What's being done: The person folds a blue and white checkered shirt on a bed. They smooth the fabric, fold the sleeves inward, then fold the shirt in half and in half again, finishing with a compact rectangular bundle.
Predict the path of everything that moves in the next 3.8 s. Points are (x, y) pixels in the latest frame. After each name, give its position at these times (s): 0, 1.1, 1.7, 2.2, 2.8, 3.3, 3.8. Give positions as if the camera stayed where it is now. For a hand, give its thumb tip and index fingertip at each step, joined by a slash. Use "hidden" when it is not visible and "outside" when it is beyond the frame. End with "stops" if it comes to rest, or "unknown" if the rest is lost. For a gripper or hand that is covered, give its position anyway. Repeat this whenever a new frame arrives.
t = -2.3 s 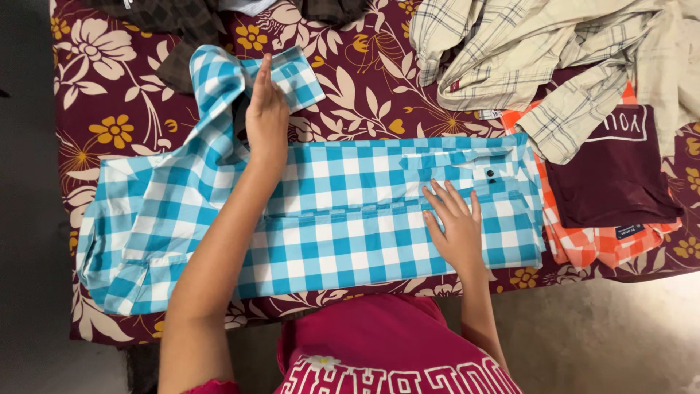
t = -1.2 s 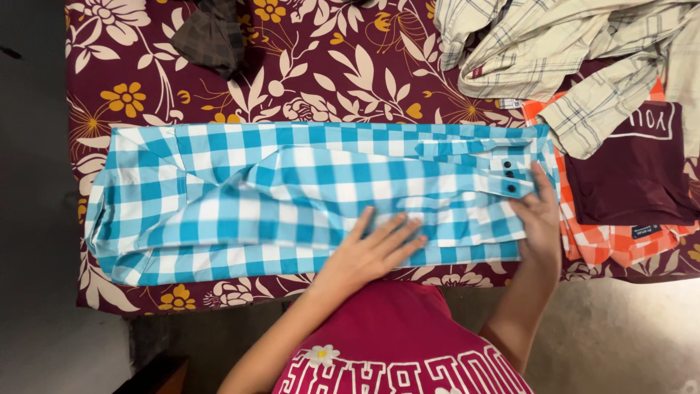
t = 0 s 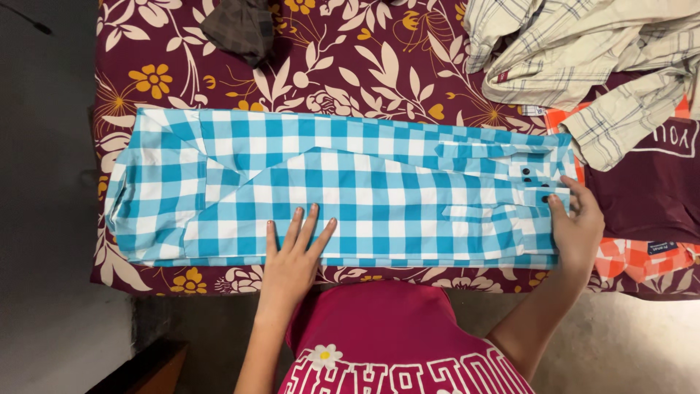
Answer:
left hand: (317, 254)/(334, 218) (354, 199)/(352, 168) (327, 190)/(318, 158) (265, 181)/(245, 188) (224, 206)/(201, 222) (314, 182)/(282, 161) (490, 229)/(493, 185)
right hand: (549, 197)/(564, 179) (384, 215)/(387, 181) (411, 212)/(418, 180) (410, 211)/(417, 181) (464, 208)/(476, 180) (468, 204)/(477, 185) (552, 244)/(577, 236)

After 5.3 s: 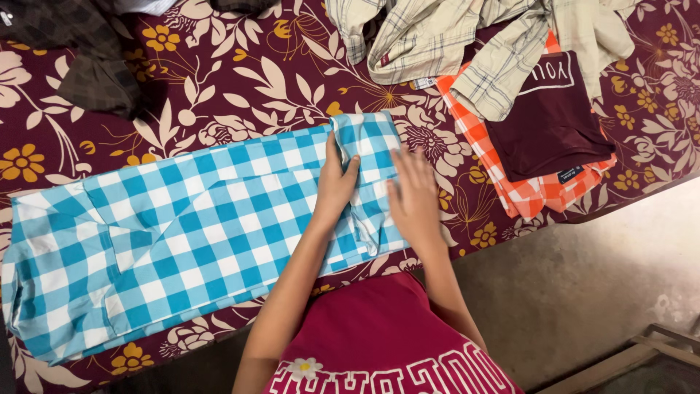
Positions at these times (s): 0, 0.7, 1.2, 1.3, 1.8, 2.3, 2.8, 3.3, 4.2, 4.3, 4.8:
blue and white checkered shirt: (217, 224) (219, 234) (213, 235) (210, 236) stops
left hand: (358, 156)/(331, 130) (356, 148)/(353, 123) (346, 138)/(339, 117) (344, 148)/(339, 134) (341, 182)/(333, 189) (340, 186)/(327, 190) (360, 263)/(345, 264) (356, 265)/(355, 258) (354, 260)/(361, 252) (357, 261)/(361, 253) (358, 264)/(357, 261)
right hand: (387, 180)/(395, 150) (336, 241)/(336, 205) (370, 168)/(370, 143) (365, 167)/(361, 144) (370, 165)/(365, 141) (355, 253)/(347, 223) (373, 234)/(352, 222) (369, 230)/(352, 212) stops

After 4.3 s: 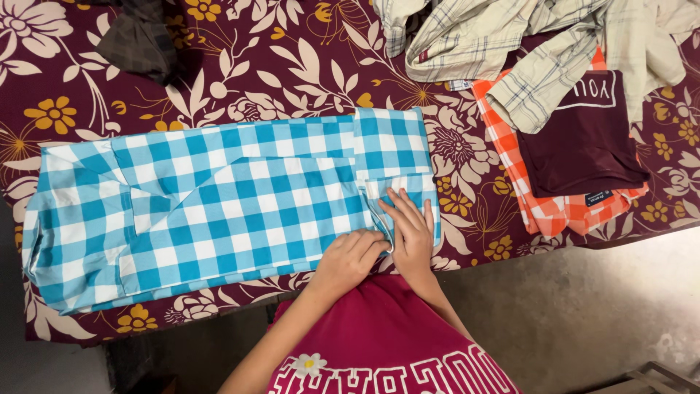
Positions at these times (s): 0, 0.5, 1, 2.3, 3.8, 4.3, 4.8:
left hand: (378, 251)/(384, 243) (380, 253)/(379, 250) (345, 203)/(341, 175) (383, 162)/(362, 113) (367, 139)/(355, 111) (417, 253)/(433, 200) (426, 240)/(418, 195)
right hand: (396, 218)/(380, 201) (397, 218)/(380, 204) (368, 253)/(361, 221) (445, 238)/(423, 213) (358, 271)/(351, 234) (440, 173)/(448, 159) (422, 190)/(414, 152)

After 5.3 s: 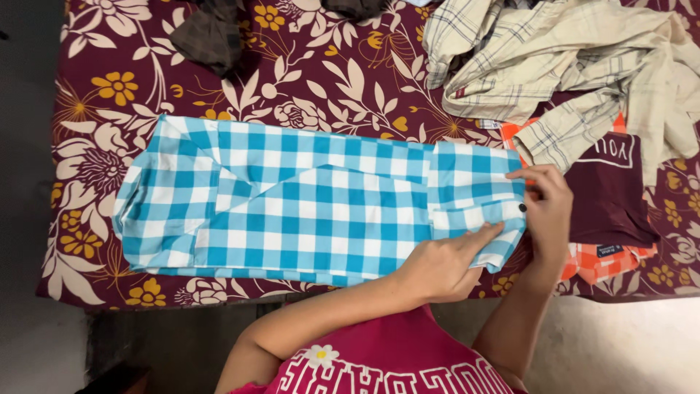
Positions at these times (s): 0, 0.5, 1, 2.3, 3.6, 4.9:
blue and white checkered shirt: (323, 205) (321, 208) (320, 204) (339, 199) (338, 204) (243, 192)
left hand: (478, 265)/(497, 218) (458, 244)/(481, 192) (449, 288)/(486, 252) (280, 193)/(264, 159) (497, 197)/(473, 157) (174, 205)/(143, 171)
right hand: (517, 187)/(510, 172) (498, 145)/(513, 139) (505, 180)/(513, 157) (289, 208)/(279, 183) (464, 254)/(490, 244) (241, 266)/(192, 272)

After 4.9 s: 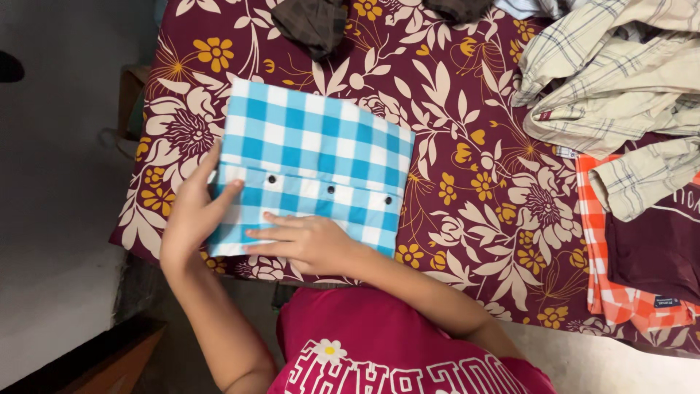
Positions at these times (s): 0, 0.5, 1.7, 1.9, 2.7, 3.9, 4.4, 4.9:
blue and white checkered shirt: (310, 181) (305, 186) (403, 197) (403, 191) (400, 189) (397, 195) (397, 195) (457, 133)
left hand: (244, 180)/(221, 141) (239, 231)/(208, 228) (354, 95)/(347, 102) (359, 84)/(348, 91) (432, 105)/(428, 70) (387, 94)/(386, 76) (364, 121)/(337, 131) (393, 78)/(378, 72)
right hand: (292, 252)/(249, 249) (319, 135)/(337, 108) (478, 131)/(484, 129) (478, 115)/(481, 121) (437, 108)/(434, 85) (455, 117)/(472, 103) (458, 133)/(483, 131) (565, 128)/(599, 112)

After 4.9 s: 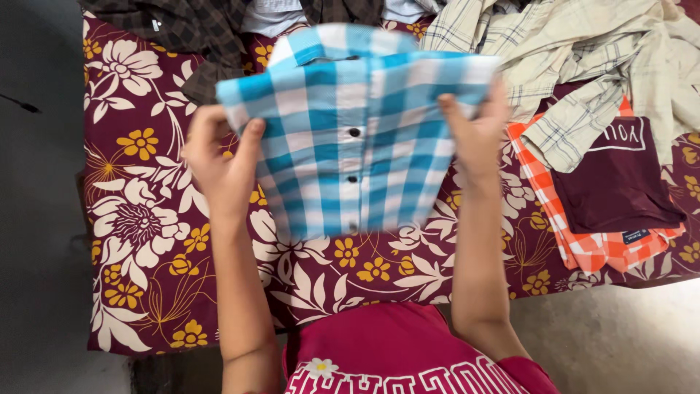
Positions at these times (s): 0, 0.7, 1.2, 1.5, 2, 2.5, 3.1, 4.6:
blue and white checkered shirt: (352, 137) (347, 188) stops
left hand: (260, 116)/(244, 115) (287, 261)/(284, 270) (265, 243)/(274, 228) (329, 176)/(325, 150) (327, 175)/(322, 146) (354, 130)/(340, 96) (327, 112)/(312, 89) (259, 115)/(259, 103)
right hand: (442, 98)/(466, 74) (421, 243)/(424, 237) (444, 248)/(423, 235) (385, 166)/(378, 141) (395, 183)/(389, 158) (330, 123)/(326, 94) (344, 117)/(346, 91) (403, 99)/(407, 91)

